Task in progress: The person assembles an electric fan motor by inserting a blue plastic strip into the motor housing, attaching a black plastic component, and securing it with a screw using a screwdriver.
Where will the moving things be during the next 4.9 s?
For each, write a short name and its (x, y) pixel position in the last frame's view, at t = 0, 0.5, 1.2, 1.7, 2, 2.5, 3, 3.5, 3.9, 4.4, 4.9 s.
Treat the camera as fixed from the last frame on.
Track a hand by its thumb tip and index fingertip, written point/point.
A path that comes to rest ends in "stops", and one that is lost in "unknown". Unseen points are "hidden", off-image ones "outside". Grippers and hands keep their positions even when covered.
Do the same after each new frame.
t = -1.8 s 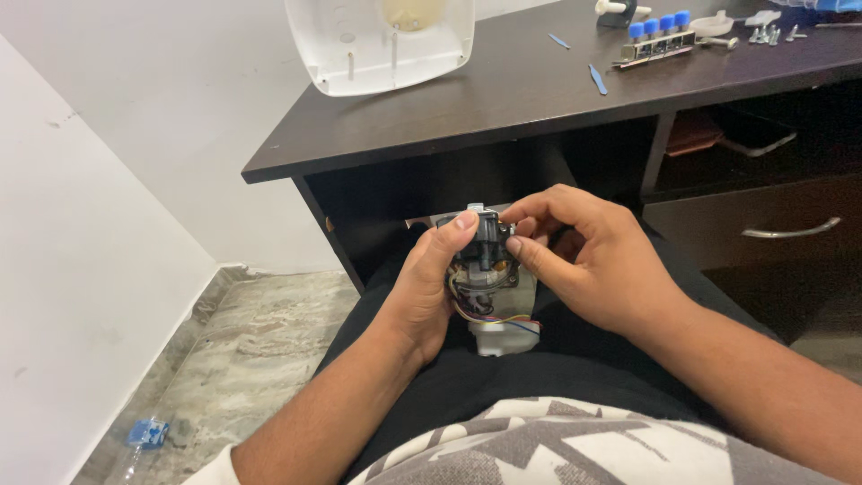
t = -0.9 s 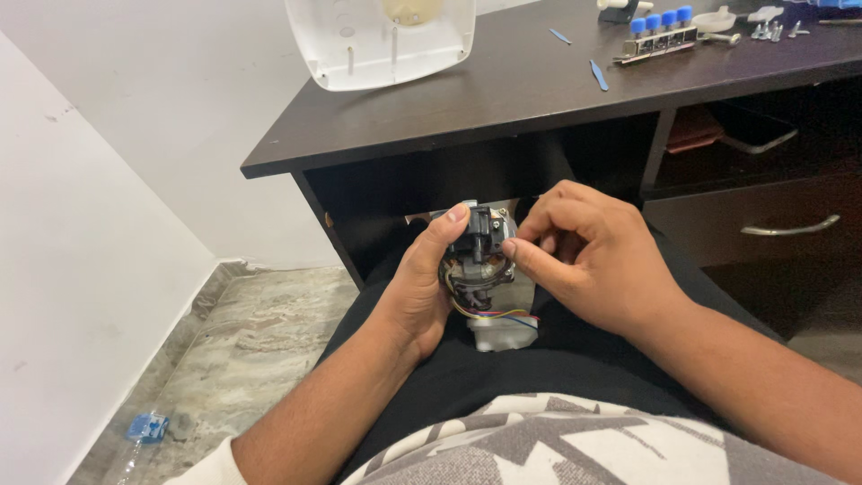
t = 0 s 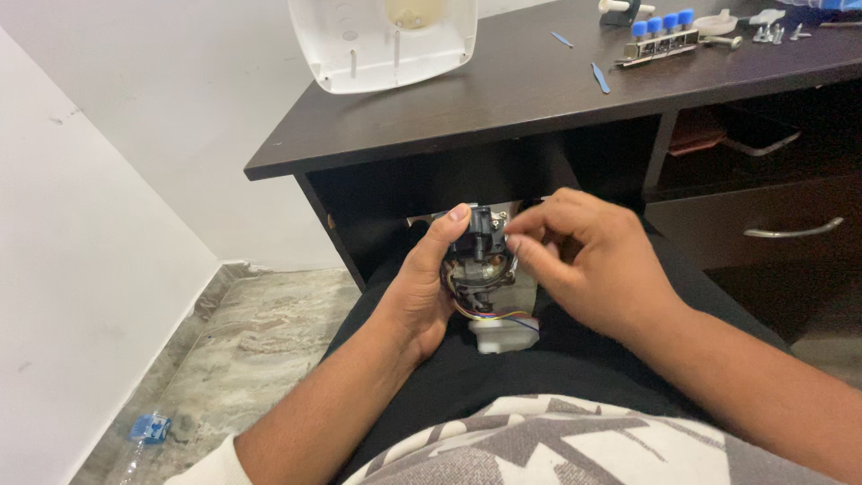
metal fan motor with black gearbox housing: (486, 269) (493, 272) (494, 272) (493, 270) (495, 272) (492, 269) (496, 301) (505, 332) (521, 326) (493, 286) (505, 281)
left hand: (459, 214)/(493, 230) (474, 212)/(504, 235) (474, 214)/(506, 235) (474, 214)/(503, 236) (479, 217)/(492, 233) (488, 238)/(476, 217) (505, 379)/(474, 235) (496, 452)/(481, 254) (510, 463)/(509, 236) (500, 287)/(486, 232) (479, 225)/(516, 241)
right hand: (516, 246)/(513, 230) (515, 237)/(523, 233) (515, 238)/(520, 229) (520, 227)/(517, 220) (518, 229)/(514, 232) (529, 243)/(533, 205) (544, 346)/(510, 260) (540, 413)/(523, 266) (551, 416)/(555, 246) (538, 279)/(517, 244) (523, 229)/(521, 261)

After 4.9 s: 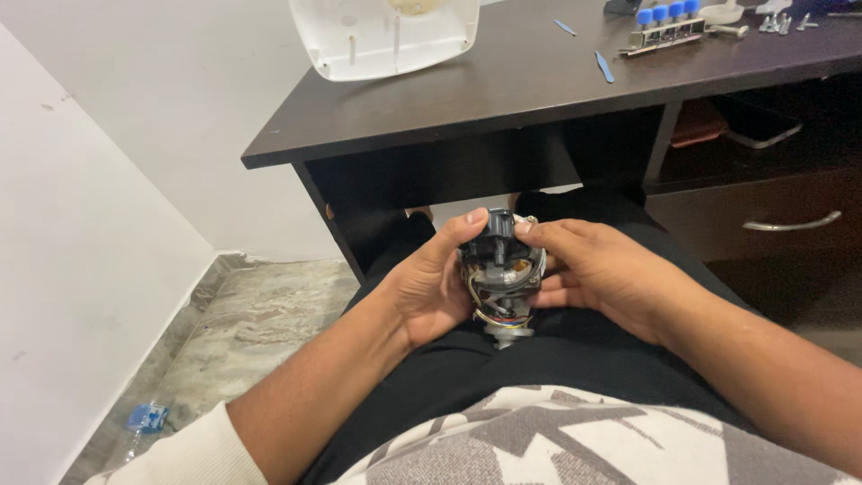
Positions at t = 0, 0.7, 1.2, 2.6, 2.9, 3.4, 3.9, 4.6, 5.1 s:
metal fan motor with black gearbox housing: (502, 269) (485, 265) (488, 264) (514, 237) (538, 234) (578, 337) (566, 332) stops
blue flat screwdriver-like tool: (603, 66) (603, 77) (570, 113) (565, 124) (709, 100) (765, 237) (728, 285) (696, 307) (691, 310)
left hand: (477, 213)/(515, 230) (456, 210)/(488, 227) (460, 206)/(493, 227) (507, 166)/(544, 208) (550, 119)/(569, 207) (652, 245)/(620, 289) (620, 243)/(587, 297) (644, 254)/(606, 311) (642, 247)/(605, 303)
right hand: (522, 217)/(519, 251) (606, 114)/(615, 85) (583, 129)/(569, 115) (573, 120)/(612, 90) (723, 98)/(774, 51) (797, 235)/(824, 179) (744, 293)/(755, 271) (723, 307)/(708, 248) (731, 309)/(711, 283)

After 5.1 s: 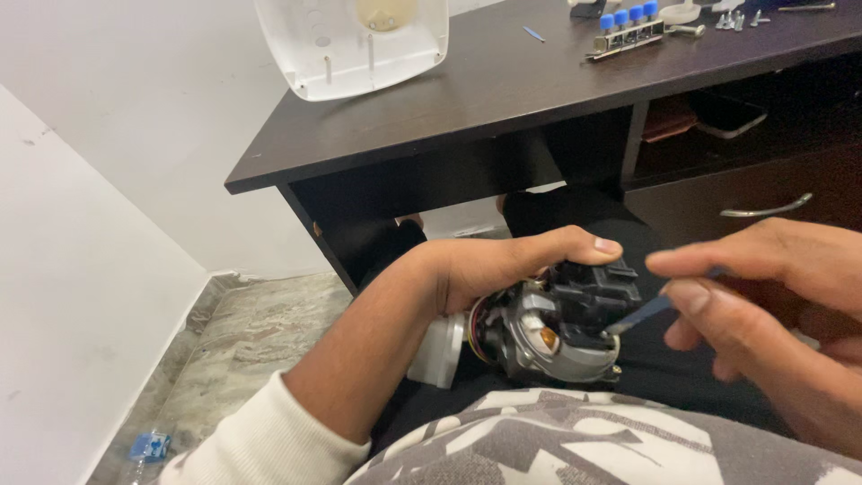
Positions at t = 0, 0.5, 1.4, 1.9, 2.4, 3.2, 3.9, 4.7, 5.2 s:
metal fan motor with black gearbox housing: (545, 330) (561, 340) (582, 341) (591, 314) (581, 311) (579, 323) (570, 327) (569, 330) (563, 323)
blue flat screwdriver-like tool: (660, 303) (699, 330) (704, 341) (748, 314) (748, 311) (705, 325) (710, 317) (710, 312) (697, 311)
left hand: (604, 246)/(583, 300) (626, 268)/(601, 286) (667, 270)/(617, 304) (699, 246)/(662, 283) (675, 243)/(635, 275) (671, 262)/(633, 285) (642, 251)/(594, 277) (622, 254)/(631, 265) (607, 247)/(630, 242)
right hand: (698, 299)/(680, 275) (714, 322)/(730, 318) (714, 363)/(698, 331) (733, 318)/(751, 291) (724, 330)/(725, 335) (707, 335)/(719, 342) (684, 330)/(697, 342) (697, 328)/(716, 343) (691, 351)/(690, 333)

